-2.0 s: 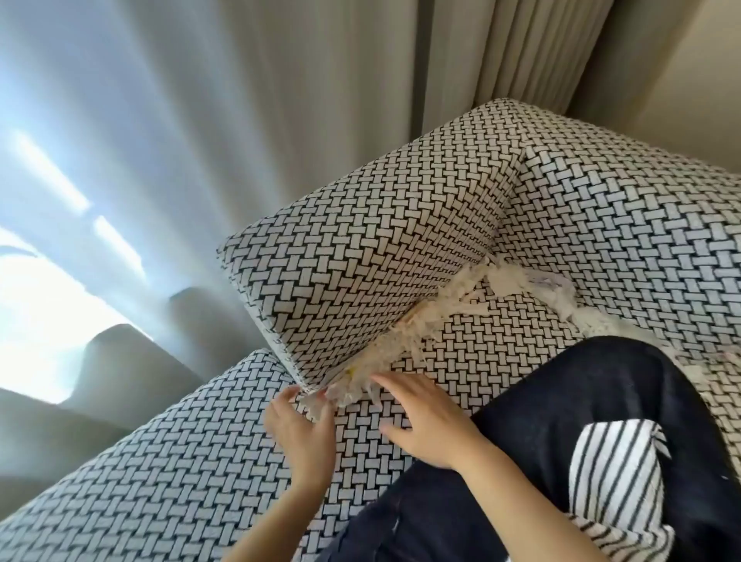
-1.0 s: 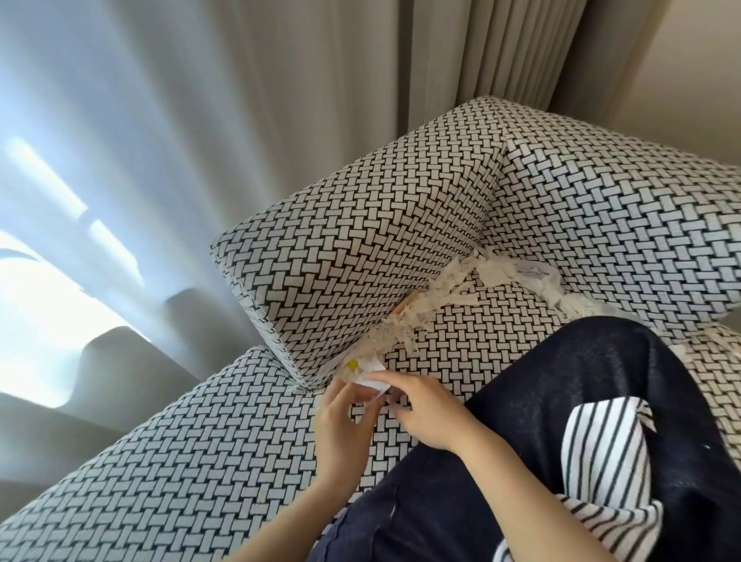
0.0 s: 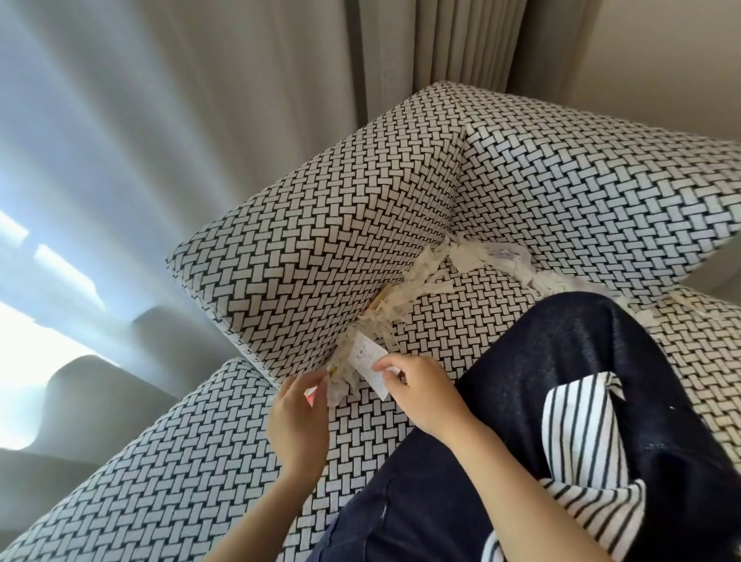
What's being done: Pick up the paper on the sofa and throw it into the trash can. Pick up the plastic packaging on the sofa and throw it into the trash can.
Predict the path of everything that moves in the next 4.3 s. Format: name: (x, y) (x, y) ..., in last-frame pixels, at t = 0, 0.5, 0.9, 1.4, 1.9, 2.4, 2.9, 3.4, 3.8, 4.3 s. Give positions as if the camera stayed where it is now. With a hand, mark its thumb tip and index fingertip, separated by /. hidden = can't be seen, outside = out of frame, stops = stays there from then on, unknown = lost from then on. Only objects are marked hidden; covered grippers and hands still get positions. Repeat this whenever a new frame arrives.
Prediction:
white printed paper slip: (370, 363) (424, 322) outside outside outside outside outside outside outside hidden
white printed paper slip: (324, 377) (389, 277) (692, 207) outside outside outside outside outside outside hidden
left hand: (320, 375)/(323, 368) (382, 277)/(380, 272) (678, 186)/(693, 177) outside outside outside outside outside outside outside
right hand: (384, 367)/(369, 362) (442, 338)/(426, 332) outside outside outside outside outside outside outside outside

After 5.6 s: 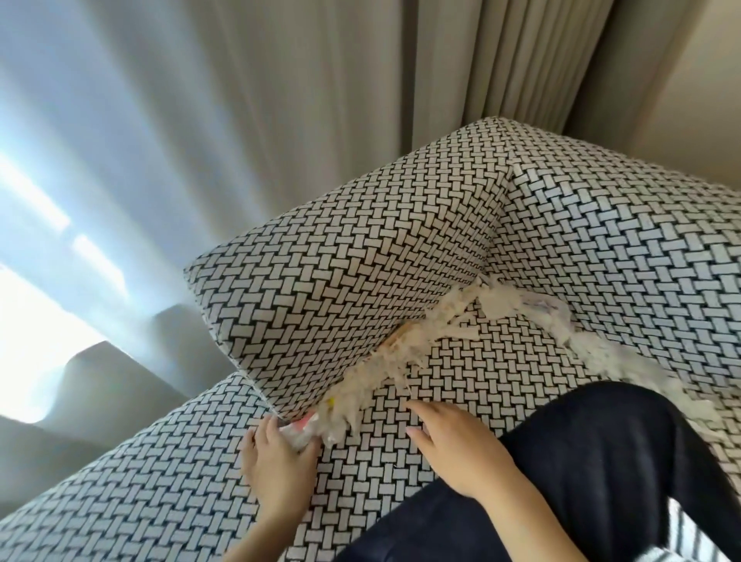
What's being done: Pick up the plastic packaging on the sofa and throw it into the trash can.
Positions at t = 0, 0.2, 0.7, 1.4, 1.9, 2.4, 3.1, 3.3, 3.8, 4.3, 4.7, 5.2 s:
white plastic packaging with yellow and red print: (310, 422) (314, 424) (321, 422) (325, 414) (329, 410) (342, 408) (378, 404) (403, 401) (425, 376) (433, 365) (447, 351) (590, 329)
left hand: (315, 430)/(269, 415) (315, 433)/(279, 419) (322, 441)/(314, 417) (349, 425)/(326, 411) (358, 408)/(323, 408) (359, 411)/(337, 405) (403, 420)/(369, 403) (432, 430)/(391, 396) (425, 415)/(397, 365) (405, 384)/(408, 355) (407, 362)/(370, 315) (531, 327)/(535, 310)
right hand: (405, 419)/(399, 389) (404, 422)/(399, 393) (408, 414)/(404, 392) (409, 414)/(404, 393) (414, 412)/(410, 397) (414, 412)/(410, 397) (414, 409)/(413, 380) (415, 410)/(420, 369) (449, 382)/(450, 359) (447, 373)/(446, 349) (478, 363)/(468, 352) (638, 348)/(618, 343)

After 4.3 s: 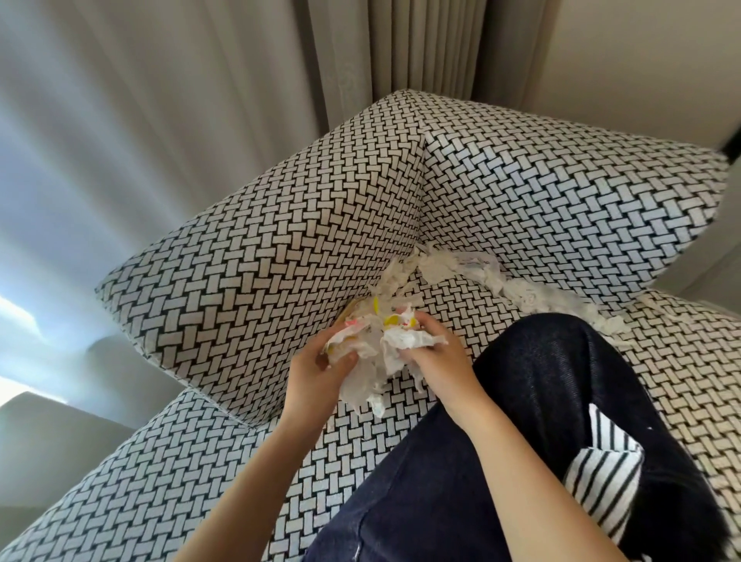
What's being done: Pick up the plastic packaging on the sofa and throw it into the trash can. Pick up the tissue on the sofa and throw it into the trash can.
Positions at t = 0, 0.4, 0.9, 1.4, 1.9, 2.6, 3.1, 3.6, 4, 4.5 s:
white plastic packaging with yellow and red print: (382, 333) (393, 316) (508, 269) outside outside outside outside outside outside hidden
left hand: (356, 354)/(355, 327) (355, 334)/(312, 296) (458, 276)/(458, 260) (724, 313)/(723, 302) outside outside outside outside outside outside
right hand: (393, 336)/(389, 314) (419, 320)/(408, 312) (545, 276)/(530, 275) outside outside outside outside outside outside outside

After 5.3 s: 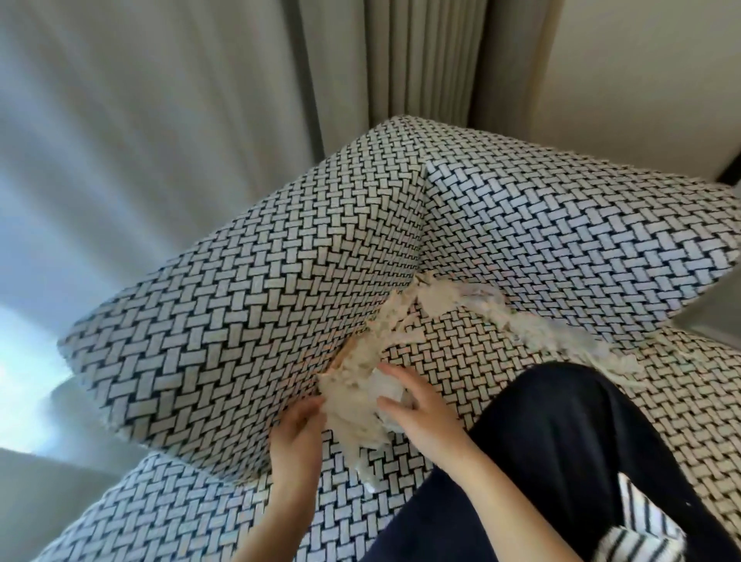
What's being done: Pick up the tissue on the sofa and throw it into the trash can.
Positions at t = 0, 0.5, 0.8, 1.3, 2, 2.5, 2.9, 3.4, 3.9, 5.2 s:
long white tissue piece: (386, 390) (377, 390) (386, 387) (385, 366) (385, 361) (466, 340) outside outside outside outside
crumpled white tissue piece: (342, 406) (329, 415) (333, 420) (342, 402) (371, 387) (427, 352) (662, 345) outside outside hidden
left hand: (325, 410)/(330, 395) (326, 430)/(319, 411) (330, 433)/(320, 417) (357, 407)/(350, 381) (396, 393)/(389, 357) (452, 359)/(449, 329) (689, 361)/(721, 335) outside outside outside
right hand: (373, 395)/(368, 361) (383, 391)/(369, 388) (402, 385)/(393, 377) (414, 362)/(413, 353) (407, 367)/(395, 362) (469, 383)/(477, 334) (702, 393)/(722, 355) outside outside outside

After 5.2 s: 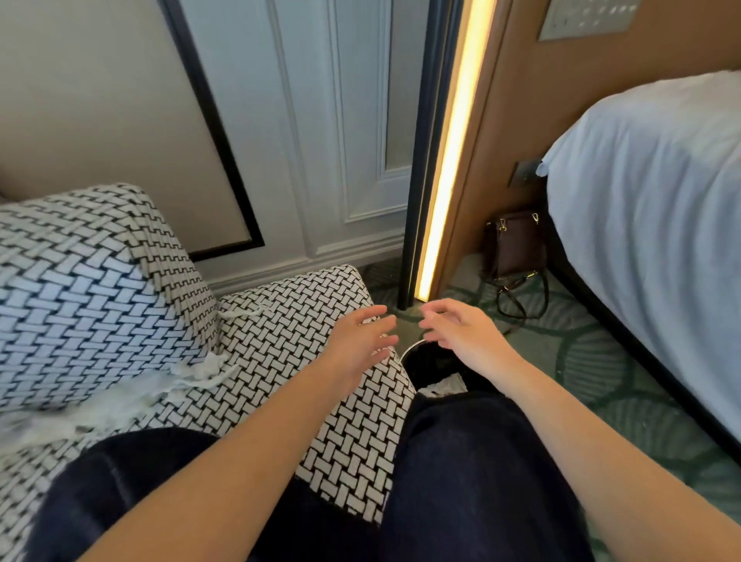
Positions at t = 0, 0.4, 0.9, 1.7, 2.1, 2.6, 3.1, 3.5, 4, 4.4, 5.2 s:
twisted white tissue strip: hidden hidden outside outside outside outside outside outside outside outside (122, 378)
left hand: (396, 322)/(390, 309) (174, 312)/(187, 291) outside outside outside outside outside outside outside outside outside
right hand: (423, 311)/(415, 309) (252, 309)/(241, 305) outside outside outside outside outside outside outside outside (183, 346)/(197, 315)

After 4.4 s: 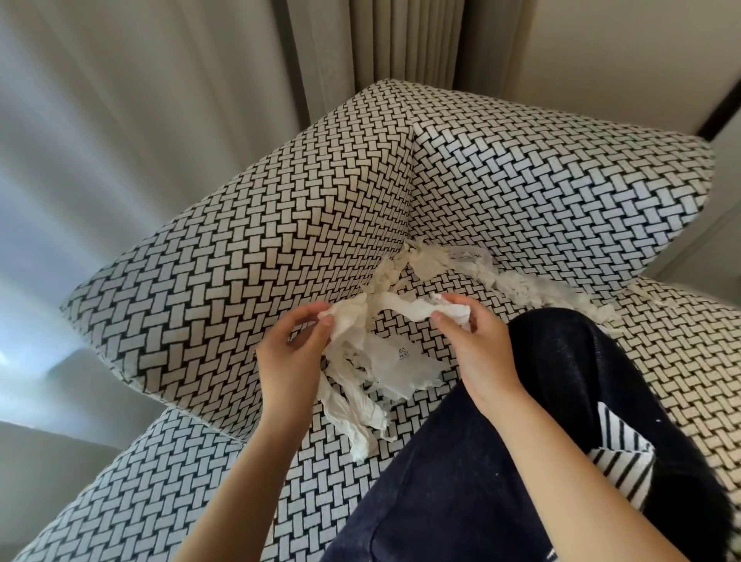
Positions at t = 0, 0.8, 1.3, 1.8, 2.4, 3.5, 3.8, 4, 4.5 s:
twisted white tissue strip: (426, 308) outside outside outside outside hidden hidden hidden hidden
small white tissue piece: (347, 319) (631, 234) outside outside outside hidden hidden hidden hidden
left hand: (328, 318)/(330, 305) (608, 205)/(617, 195) outside outside outside (617, 252)/(621, 248) (455, 265)/(460, 257) (385, 297)/(391, 292) (328, 368)/(333, 360)
right hand: (432, 313)/(437, 293) outside outside outside outside outside/(725, 285) (539, 272)/(525, 272) (438, 292)/(428, 284) (387, 390)/(371, 347)

